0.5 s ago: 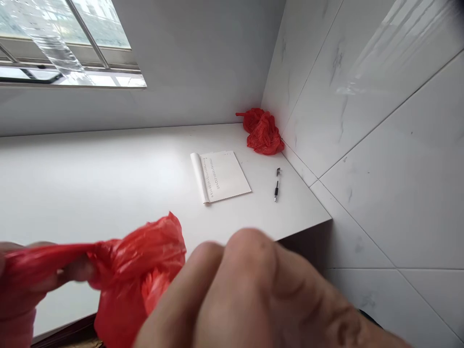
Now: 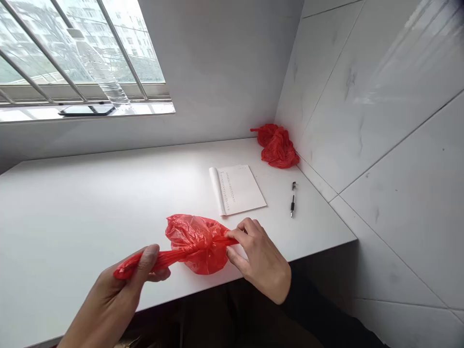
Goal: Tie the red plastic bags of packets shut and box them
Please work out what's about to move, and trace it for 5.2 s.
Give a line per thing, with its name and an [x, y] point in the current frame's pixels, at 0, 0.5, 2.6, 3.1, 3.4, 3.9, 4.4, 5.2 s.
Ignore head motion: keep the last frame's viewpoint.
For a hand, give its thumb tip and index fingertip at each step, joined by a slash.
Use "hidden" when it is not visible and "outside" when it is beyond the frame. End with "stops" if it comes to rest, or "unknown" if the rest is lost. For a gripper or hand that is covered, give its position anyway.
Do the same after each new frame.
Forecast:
red plastic bag of packets: [279, 152] [279, 152] [279, 152] [274, 150] [271, 149] [224, 227] [222, 239] [220, 242]
left hand: [163, 250]/[167, 262] [155, 254]/[167, 287] unknown
right hand: [230, 248]/[224, 238] [224, 264]/[228, 270] [264, 188]/[260, 188] unknown

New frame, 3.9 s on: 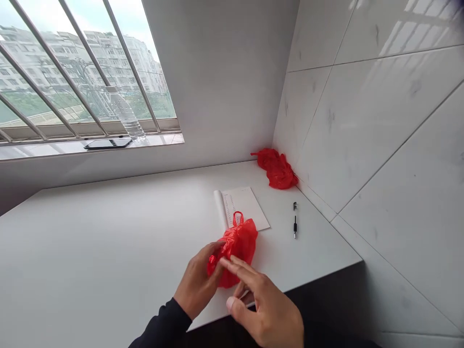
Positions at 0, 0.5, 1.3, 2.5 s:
red plastic bag of packets: [235, 249] [233, 262] [233, 265] [241, 267]
left hand: [226, 254]/[229, 243] [207, 251]/[214, 252] [212, 259]/[207, 226] [217, 266]/[214, 276]
right hand: [231, 299]/[226, 259] [258, 244]/[251, 240] [264, 244]/[266, 251] [243, 270]/[238, 269]

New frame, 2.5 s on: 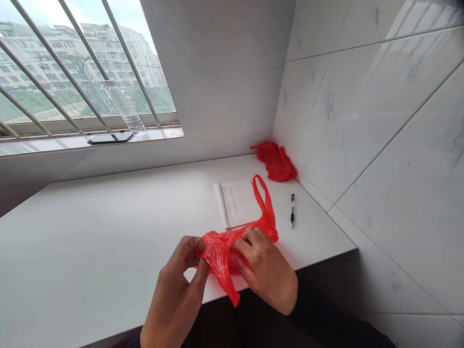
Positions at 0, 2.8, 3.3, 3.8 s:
red plastic bag of packets: [233, 248] [218, 272] [204, 275] [218, 274]
left hand: [211, 248]/[209, 257] [196, 265]/[191, 243] stops
right hand: [238, 254]/[233, 254] [225, 260]/[216, 264] unknown

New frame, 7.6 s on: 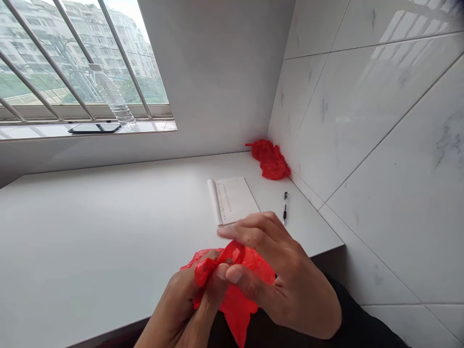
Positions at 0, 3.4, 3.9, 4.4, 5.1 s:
red plastic bag of packets: hidden [267, 163] [257, 174] [231, 218] [228, 244]
right hand: [230, 272]/[220, 244] [266, 176]/[268, 170] [263, 183]/[265, 175] [236, 222]/[236, 204] [241, 249]/[235, 237]

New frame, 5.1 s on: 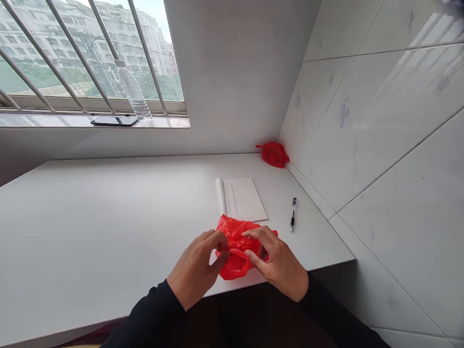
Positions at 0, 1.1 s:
left hand: [222, 251]/[224, 255] [201, 237]/[203, 239]
right hand: [248, 252]/[243, 238] [275, 239]/[273, 238]

